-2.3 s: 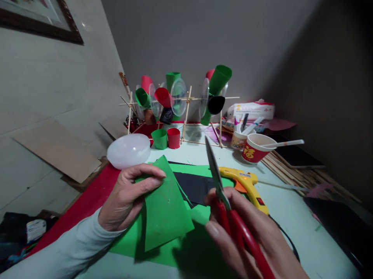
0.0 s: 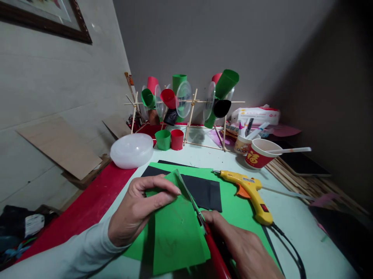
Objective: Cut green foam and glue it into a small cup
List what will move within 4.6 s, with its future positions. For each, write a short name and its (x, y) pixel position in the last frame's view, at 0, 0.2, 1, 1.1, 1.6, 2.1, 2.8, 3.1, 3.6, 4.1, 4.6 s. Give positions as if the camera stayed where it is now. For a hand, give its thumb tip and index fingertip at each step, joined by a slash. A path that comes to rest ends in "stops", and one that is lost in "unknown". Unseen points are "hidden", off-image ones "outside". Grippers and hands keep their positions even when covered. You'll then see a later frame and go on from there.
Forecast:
small green foam piece: (178, 229) (178, 229) (177, 229) (175, 231) (180, 238) (183, 241) (177, 216) (178, 212) (180, 205) (196, 205) (185, 202)
red-handled scissors: (207, 231) (208, 230) (211, 228) (212, 228) (207, 229) (208, 232) (226, 215) (229, 214) (236, 205) stops
left hand: (176, 193)/(176, 193) (177, 193)/(176, 194) (177, 195)/(176, 194) (176, 196)/(175, 193) (182, 205)/(181, 211) (185, 208)/(185, 212) (178, 189)/(181, 184) (177, 187)/(179, 175) (161, 166)/(169, 159) (181, 216)/(198, 192) (181, 201)/(185, 209)

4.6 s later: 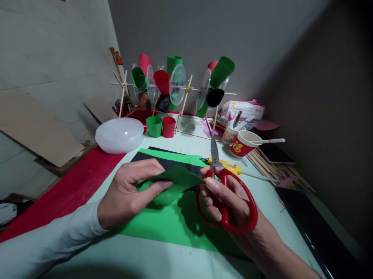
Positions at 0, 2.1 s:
small green foam piece: (175, 182) (144, 179)
red-handled scissors: (220, 182) (205, 205)
left hand: (171, 181)/(175, 188) (156, 160)/(163, 157)
right hand: (205, 175)/(202, 173) (190, 221)/(192, 208)

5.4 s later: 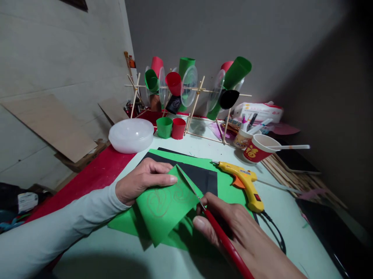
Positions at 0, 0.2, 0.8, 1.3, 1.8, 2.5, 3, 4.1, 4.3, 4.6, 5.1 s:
small green foam piece: hidden (167, 204) (168, 209) (164, 206) (161, 214) (151, 215) (161, 225) (165, 225) (165, 225) (143, 160) (152, 185)
red-handled scissors: (208, 215) (208, 215) (208, 216) (216, 208) (223, 196) (218, 196) (211, 217) (208, 216) (209, 215) (231, 195) (223, 179)
right hand: (195, 217)/(201, 225) (194, 215)/(201, 226) (196, 213)/(205, 235) (198, 205)/(215, 224) (200, 199)/(209, 202) (194, 206)/(207, 202) (181, 239)/(197, 228) (184, 223)/(199, 229) (187, 223)/(202, 231) (210, 201)/(214, 198) (219, 193)/(218, 180)

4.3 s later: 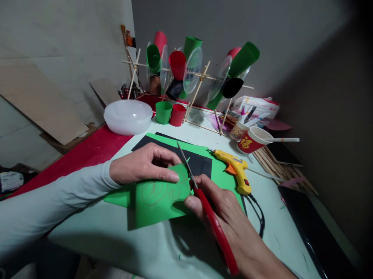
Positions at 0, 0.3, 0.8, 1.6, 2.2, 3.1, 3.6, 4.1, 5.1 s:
small green foam piece: (163, 198) (141, 139) (149, 164) (156, 163) (158, 164) (178, 163) (189, 170) (188, 171) (192, 169)
red-handled scissors: (201, 195) (223, 179) (216, 166) (209, 161) (224, 173) stops
left hand: (182, 179)/(184, 177) (154, 121)/(152, 120) (169, 143)/(172, 155) (169, 147)/(176, 152) (170, 147)/(172, 148) (180, 145)/(174, 152) (180, 158)/(179, 164) (176, 151)/(182, 151) (186, 165)/(187, 157)
right hand: (184, 196)/(197, 204) (206, 179)/(210, 178) (214, 175)/(213, 164) (206, 174)/(205, 162) outside/(125, 247) (188, 178)/(187, 176) (204, 165)/(204, 185) (203, 170)/(215, 194) (202, 177)/(210, 196)

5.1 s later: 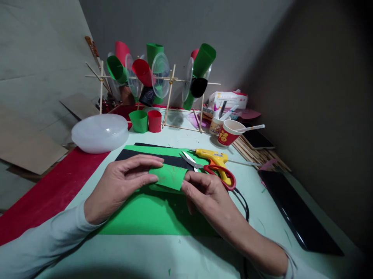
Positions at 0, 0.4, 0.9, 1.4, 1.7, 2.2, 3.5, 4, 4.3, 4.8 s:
small green foam piece: (168, 177) (165, 177) (168, 179) (169, 177) (168, 178) (169, 179) (159, 182) stops
left hand: (162, 174)/(163, 166) (160, 173)/(159, 163) (162, 171)/(161, 159) (159, 168)/(156, 174) (162, 175)/(157, 175) (162, 174)/(163, 167) (168, 180)/(165, 184) (168, 182)/(168, 185) (170, 181)/(168, 182) (170, 183)/(170, 180)
right hand: (179, 183)/(189, 201) (172, 187)/(182, 196) (176, 183)/(186, 198) (179, 178)/(190, 198) (178, 180)/(189, 199) (177, 184)/(188, 203) (169, 192)/(173, 195) (171, 188)/(176, 191) (169, 198)/(173, 200) (172, 196)/(178, 206)

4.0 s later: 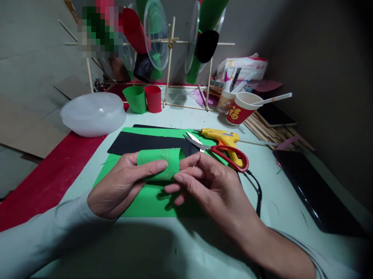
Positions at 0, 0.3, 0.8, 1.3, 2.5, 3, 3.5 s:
small green foam piece: (160, 164) (158, 163) (161, 164) (161, 164) (147, 148) (141, 145) (139, 146)
left hand: (171, 164)/(171, 168) (172, 163)/(170, 164) (173, 165)/(173, 162) (177, 166)/(174, 162) (158, 152)/(157, 145) (147, 138)/(153, 136) (147, 137)/(154, 134)
right hand: (174, 170)/(180, 174) (172, 181)/(177, 183) (175, 179)/(183, 190) (175, 178)/(180, 187) (234, 140)/(242, 147) (225, 150)/(229, 143) (227, 145)/(235, 136)

